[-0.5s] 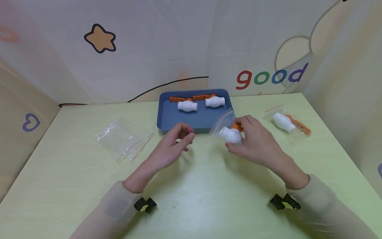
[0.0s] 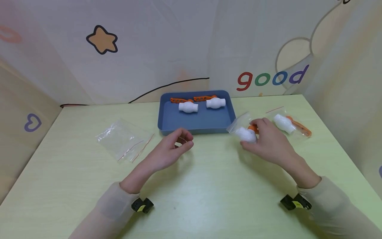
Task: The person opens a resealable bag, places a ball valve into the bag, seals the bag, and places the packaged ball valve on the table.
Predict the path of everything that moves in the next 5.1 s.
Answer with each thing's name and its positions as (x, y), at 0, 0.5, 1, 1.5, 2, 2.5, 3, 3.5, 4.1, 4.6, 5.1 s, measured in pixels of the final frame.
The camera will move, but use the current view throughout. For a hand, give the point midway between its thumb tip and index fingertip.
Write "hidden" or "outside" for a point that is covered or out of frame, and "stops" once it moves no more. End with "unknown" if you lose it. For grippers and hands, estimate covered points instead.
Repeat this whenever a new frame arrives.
bagged white ball valve with orange handle: (248, 133) (256, 133) (261, 132) (263, 128) (261, 126) (261, 125) (268, 127) stops
clear resealable bag with red strip: (122, 140) (122, 140) (122, 140) (122, 140) (122, 140) (122, 140) (122, 140) (122, 140) (125, 136) (136, 142) (139, 143)
left hand: (195, 140) (194, 144) (190, 147) (189, 148) (188, 149) (180, 147) (163, 140) (152, 138) (144, 141) (147, 143) (149, 146)
right hand: (244, 133) (254, 133) (258, 131) (260, 126) (258, 126) (259, 127) (252, 122) (243, 126) (238, 136) (236, 141) (236, 145)

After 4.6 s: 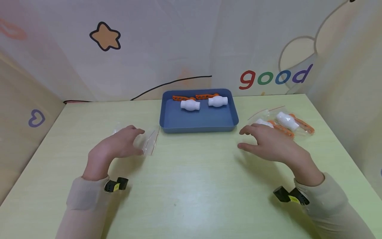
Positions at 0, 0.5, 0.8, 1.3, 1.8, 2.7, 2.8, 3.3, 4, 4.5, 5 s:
clear resealable bag with red strip: (138, 139) (141, 141) (142, 140) (142, 140) (144, 142) (165, 149) (168, 150) (180, 153) (196, 162) (197, 164) (200, 157)
left hand: (149, 141) (151, 143) (153, 143) (152, 144) (155, 143) (175, 149) (177, 149) (189, 152) (202, 160) (204, 160) (199, 155)
right hand: (238, 140) (237, 144) (237, 145) (237, 147) (235, 148) (231, 145) (229, 146) (219, 156) (211, 163) (212, 161) (214, 155)

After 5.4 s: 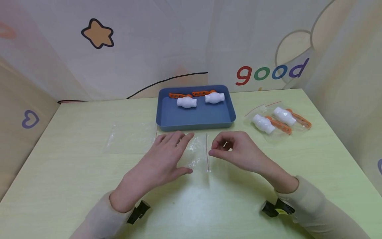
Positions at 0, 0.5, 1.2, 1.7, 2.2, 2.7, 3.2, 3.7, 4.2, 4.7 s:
right hand: (212, 150) (206, 151) (201, 151) (203, 148) (203, 148) (205, 145) (213, 123) (216, 110) (216, 107) (213, 105)

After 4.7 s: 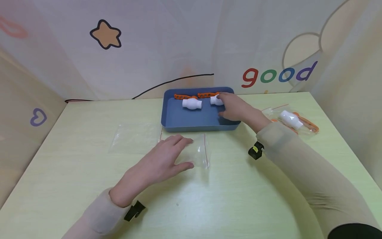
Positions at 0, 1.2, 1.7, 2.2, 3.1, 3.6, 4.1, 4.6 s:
clear resealable bag with red strip: (193, 152) (194, 155) (194, 156) (193, 156) (189, 150) (187, 146) (183, 141) (183, 140)
white ball valve with orange handle: (218, 100) (219, 106) (218, 107) (216, 104) (223, 100) (226, 107) (225, 118) (220, 129)
right hand: (218, 106) (222, 108) (224, 108) (222, 106) (230, 100) (233, 106) (233, 116) (228, 126)

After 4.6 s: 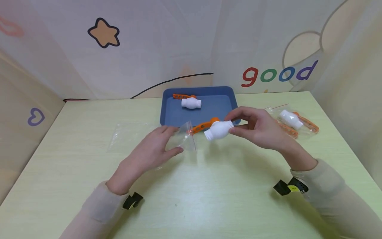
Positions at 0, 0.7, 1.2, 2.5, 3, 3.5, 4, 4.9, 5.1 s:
clear resealable bag with red strip: (182, 140) (186, 144) (187, 145) (190, 144) (192, 145) (192, 146) (192, 145) (195, 143) (195, 144)
white ball valve with orange handle: (218, 129) (214, 136) (211, 137) (204, 143) (201, 145) stops
left hand: (184, 139) (190, 145) (191, 145) (198, 144) (201, 143) (201, 147) (199, 146) (201, 144) (202, 144)
right hand: (228, 126) (222, 131) (220, 133) (215, 141) (212, 144) (209, 147) (212, 136) (212, 141) (213, 140)

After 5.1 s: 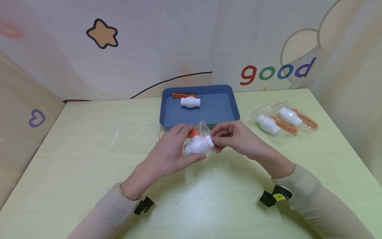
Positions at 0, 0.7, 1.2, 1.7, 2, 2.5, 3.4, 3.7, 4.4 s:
white ball valve with orange handle: (198, 143) (199, 144) (199, 145) (202, 149) (203, 151) (204, 149) (200, 149) (200, 148) (205, 148)
left hand: (201, 142) (205, 140) (204, 141) (201, 135) (199, 136) (198, 138) (192, 132) stops

